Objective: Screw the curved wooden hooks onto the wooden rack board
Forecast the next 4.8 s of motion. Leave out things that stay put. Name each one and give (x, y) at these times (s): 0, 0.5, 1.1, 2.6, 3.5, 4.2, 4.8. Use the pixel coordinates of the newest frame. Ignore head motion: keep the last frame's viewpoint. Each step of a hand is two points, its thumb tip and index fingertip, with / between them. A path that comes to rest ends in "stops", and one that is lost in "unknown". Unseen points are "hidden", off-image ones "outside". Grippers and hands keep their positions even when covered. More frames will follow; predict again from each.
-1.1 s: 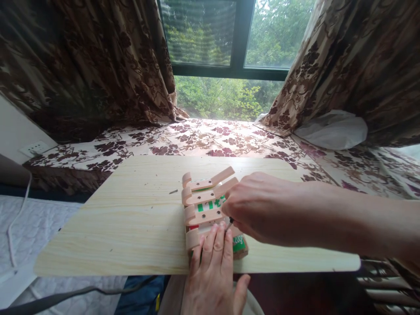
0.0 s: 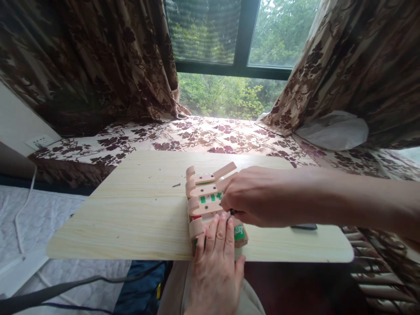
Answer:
black-handled screwdriver: (233, 212) (233, 208) (236, 213) (235, 202) (234, 201) (234, 210) (234, 207)
left hand: (242, 251)/(232, 220) (242, 250)/(232, 220) (245, 254)/(234, 222) (240, 248)/(232, 220) (239, 245)/(231, 219) (238, 252)/(237, 228) unknown
right hand: (242, 208)/(246, 216) (241, 206)/(249, 213) (248, 211)/(259, 219) (239, 208)/(245, 211) (243, 201)/(244, 206) (246, 213)/(245, 222) unknown

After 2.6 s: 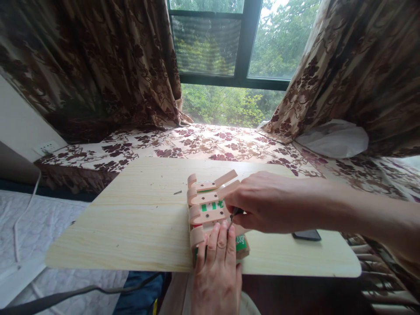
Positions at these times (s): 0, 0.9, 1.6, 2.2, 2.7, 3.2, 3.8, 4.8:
black-handled screwdriver: (236, 211) (235, 210) (235, 220) (235, 216) (236, 213) (236, 205) (226, 209) (229, 218)
left hand: (242, 260)/(233, 230) (241, 257)/(233, 228) (239, 264)/(239, 238) unknown
right hand: (240, 217)/(246, 221) (244, 210)/(245, 216) (247, 223)/(246, 232) unknown

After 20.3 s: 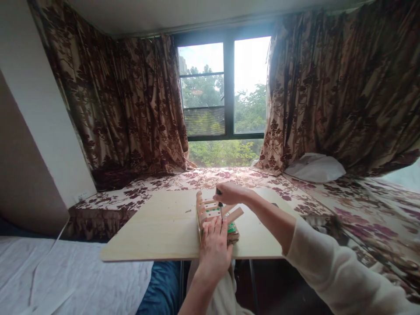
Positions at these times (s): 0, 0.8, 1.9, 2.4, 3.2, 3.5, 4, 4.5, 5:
left hand: (231, 244)/(226, 220) (230, 243)/(227, 220) (221, 244)/(225, 224) (227, 248)/(225, 225) (225, 247)/(224, 224) (226, 247)/(224, 224) (229, 248)/(223, 225) stops

